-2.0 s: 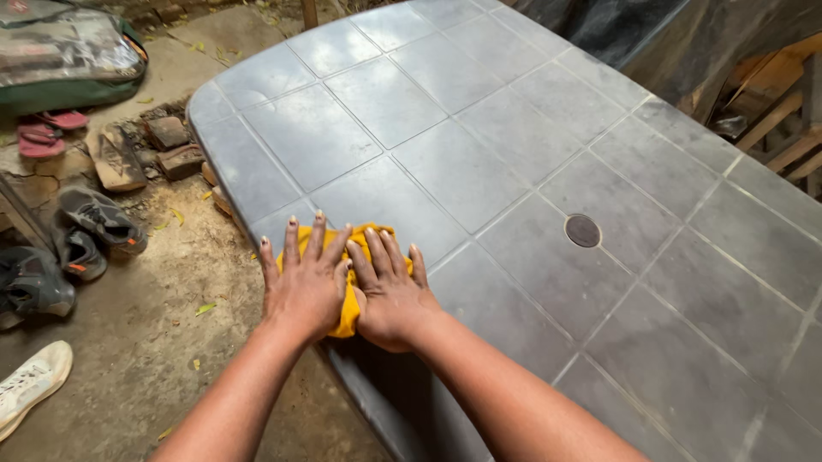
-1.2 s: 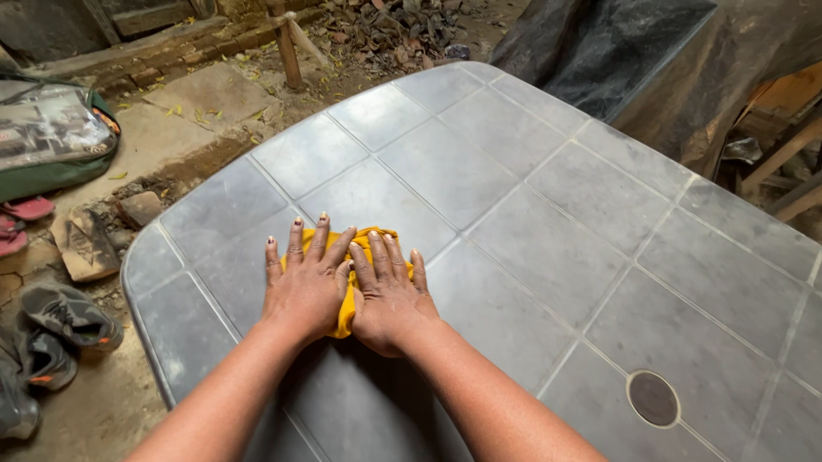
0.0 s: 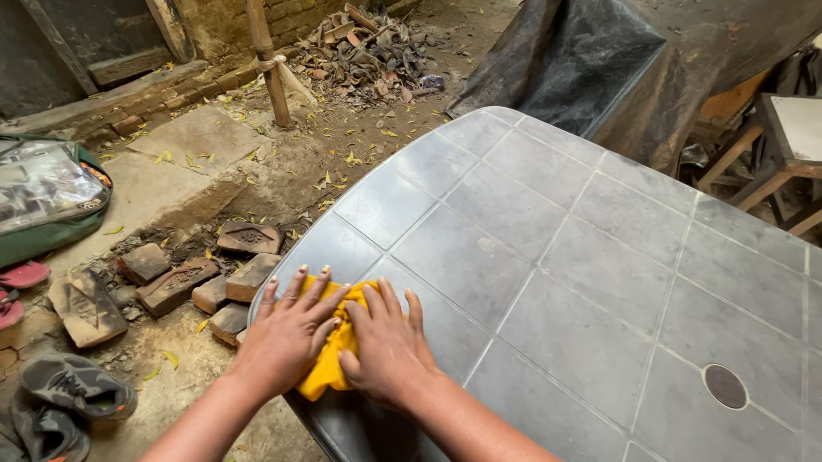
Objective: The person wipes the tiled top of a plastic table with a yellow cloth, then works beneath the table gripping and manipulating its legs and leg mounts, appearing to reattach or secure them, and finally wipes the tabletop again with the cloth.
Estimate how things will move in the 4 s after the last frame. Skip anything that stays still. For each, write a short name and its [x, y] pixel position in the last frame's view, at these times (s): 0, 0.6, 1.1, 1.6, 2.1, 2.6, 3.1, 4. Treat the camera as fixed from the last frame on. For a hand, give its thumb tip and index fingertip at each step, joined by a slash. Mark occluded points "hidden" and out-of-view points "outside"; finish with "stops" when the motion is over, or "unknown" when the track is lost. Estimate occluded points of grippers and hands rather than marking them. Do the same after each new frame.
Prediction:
yellow cloth: [329, 334] [335, 293] [349, 270] [395, 219] [449, 188] [462, 178] [529, 176] [514, 148]
left hand: [334, 321]/[347, 281] [332, 291]/[331, 259] [349, 267]/[348, 238] [394, 216]/[396, 190] [447, 184]/[449, 162] [461, 177]/[466, 157] [529, 171]/[533, 156] [517, 141]/[523, 129]
right hand: [352, 358]/[359, 310] [333, 304]/[340, 256] [349, 284]/[356, 237] [399, 225]/[404, 187] [451, 190]/[458, 162] [468, 179]/[477, 155] [532, 178]/[542, 154] [518, 147]/[531, 129]

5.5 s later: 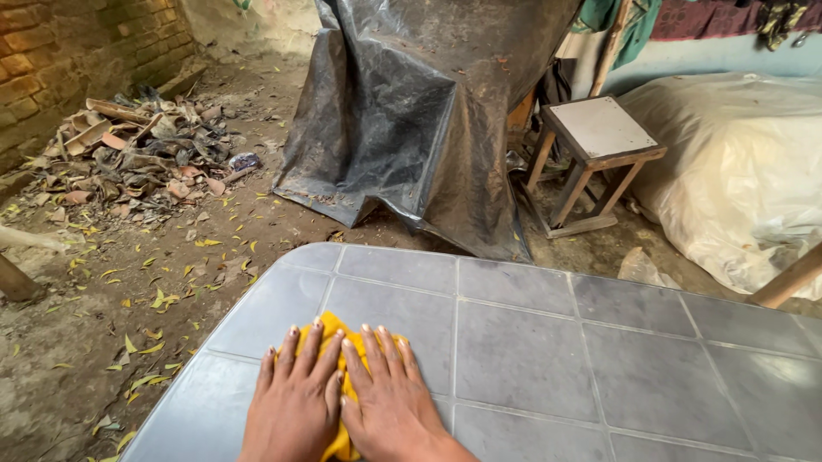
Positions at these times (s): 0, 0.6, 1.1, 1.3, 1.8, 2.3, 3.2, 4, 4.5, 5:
yellow cloth: [339, 379] [325, 281] [315, 303] [299, 334] outside outside outside outside outside hidden
left hand: [337, 374]/[337, 329] [326, 273]/[323, 247] [313, 297]/[310, 262] [297, 330]/[296, 293] outside/[234, 405] outside outside outside outside unknown
right hand: [349, 400]/[355, 341] [334, 286]/[336, 250] [322, 309]/[325, 268] [306, 347]/[310, 297] outside/[251, 418] outside outside outside unknown

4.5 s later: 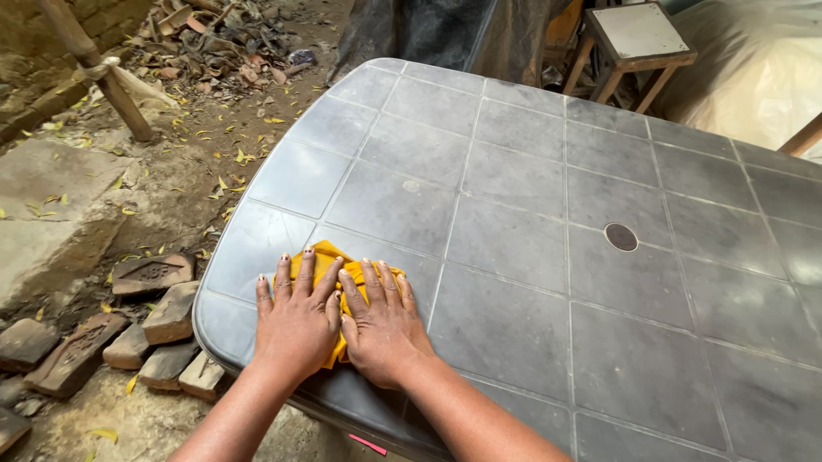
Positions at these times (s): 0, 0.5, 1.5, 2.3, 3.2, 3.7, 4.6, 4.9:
yellow cloth: [337, 295] [377, 356] outside [284, 370] [331, 394] [306, 409] [323, 413] [326, 419]
brown plastic table leg: hidden hidden hidden [313, 320] [335, 353] [336, 344] [327, 347] [325, 359]
left hand: [335, 297]/[334, 257] [373, 347]/[370, 315] [190, 418]/[197, 390] [271, 340]/[274, 331] [327, 378]/[321, 361] [323, 368]/[318, 371] [344, 390]/[333, 361] [343, 389]/[337, 375]
right hand: [342, 317]/[346, 270] [383, 370]/[384, 322] [172, 451]/[186, 421] [277, 375]/[272, 356] [330, 395]/[337, 389] [325, 375]/[343, 356] [350, 363]/[342, 365] [351, 372]/[353, 364]

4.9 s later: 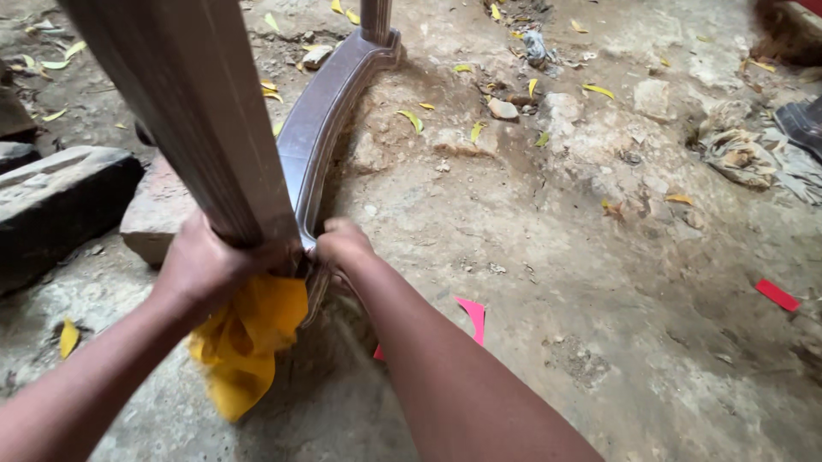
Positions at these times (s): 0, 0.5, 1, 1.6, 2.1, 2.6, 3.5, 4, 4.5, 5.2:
yellow cloth: [247, 340] [261, 340] [262, 328] [265, 354] [222, 328] [238, 343] [195, 347] [199, 364] [178, 358] [189, 347]
brown plastic table leg: [199, 128] [187, 105] [191, 75] [189, 99] [146, 95] [163, 84] [196, 73] [184, 79] [193, 127] [198, 105]
left hand: [286, 251]/[267, 230] [295, 251]/[243, 241] [303, 258]/[253, 230] [300, 253]/[252, 227] [266, 221]/[219, 185] [275, 252]/[237, 224] [216, 291]/[239, 228] [191, 283]/[227, 221] [179, 241]/[177, 217] [200, 228]/[189, 191]
right hand: [312, 251]/[313, 239] [301, 235]/[300, 245] [313, 244]/[316, 257] [327, 232]/[327, 264] [333, 216]/[335, 233] [310, 244]/[321, 262] [248, 200]/[273, 145] [230, 270]/[258, 212] [224, 275]/[257, 209] [236, 312]/[291, 222]

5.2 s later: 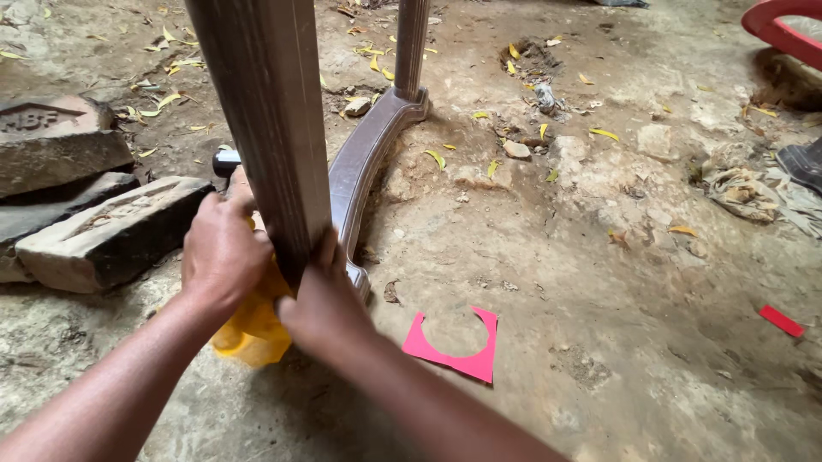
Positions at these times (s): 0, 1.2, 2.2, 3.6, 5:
yellow cloth: [254, 323] [233, 343] [207, 337] [191, 306] [191, 306]
brown plastic table leg: [272, 141] [276, 146] [305, 167] [277, 126] [261, 142]
left hand: [266, 233]/[260, 205] [269, 315]/[249, 263] [232, 304]/[229, 240] [329, 281]/[317, 238] [327, 269]/[297, 240]
right hand: [289, 301]/[334, 233] [265, 313]/[270, 297] [239, 305]/[223, 275] [286, 248]/[311, 185] [316, 335]/[348, 239]

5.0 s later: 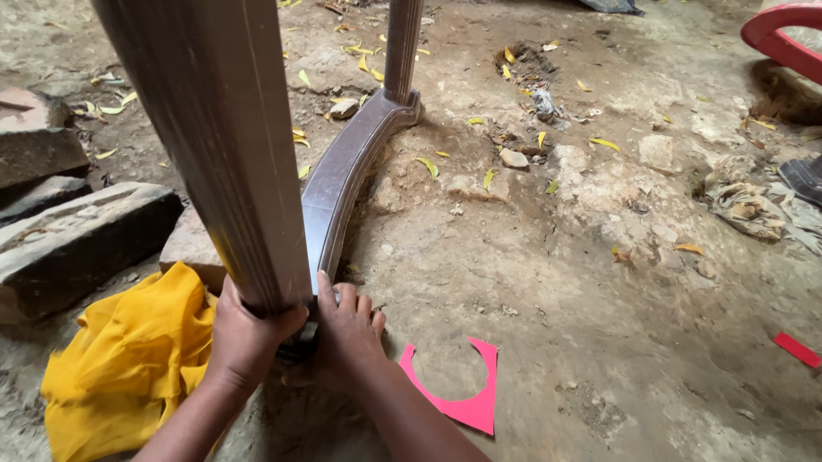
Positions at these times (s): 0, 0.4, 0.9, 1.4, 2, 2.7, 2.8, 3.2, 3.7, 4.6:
brown plastic table leg: [225, 160] [202, 154] [210, 180] [218, 202] [221, 186] [218, 155] [212, 156] [209, 150] [221, 166] [223, 190]
left hand: [302, 310]/[267, 275] [303, 278]/[240, 242] [292, 273]/[216, 250] [293, 279]/[252, 267] [293, 275]/[259, 265] [301, 296]/[269, 267] [294, 309]/[272, 276] [268, 318]/[262, 278] [284, 315]/[281, 292] [307, 313]/[257, 275]
right hand: [289, 386]/[328, 271] [285, 380]/[327, 267] [278, 384]/[326, 274] [276, 390]/[318, 273] [275, 383]/[321, 269] [279, 392]/[317, 267] [288, 383]/[310, 268] [271, 332]/[282, 263] [267, 332]/[298, 270] [275, 373]/[299, 286]

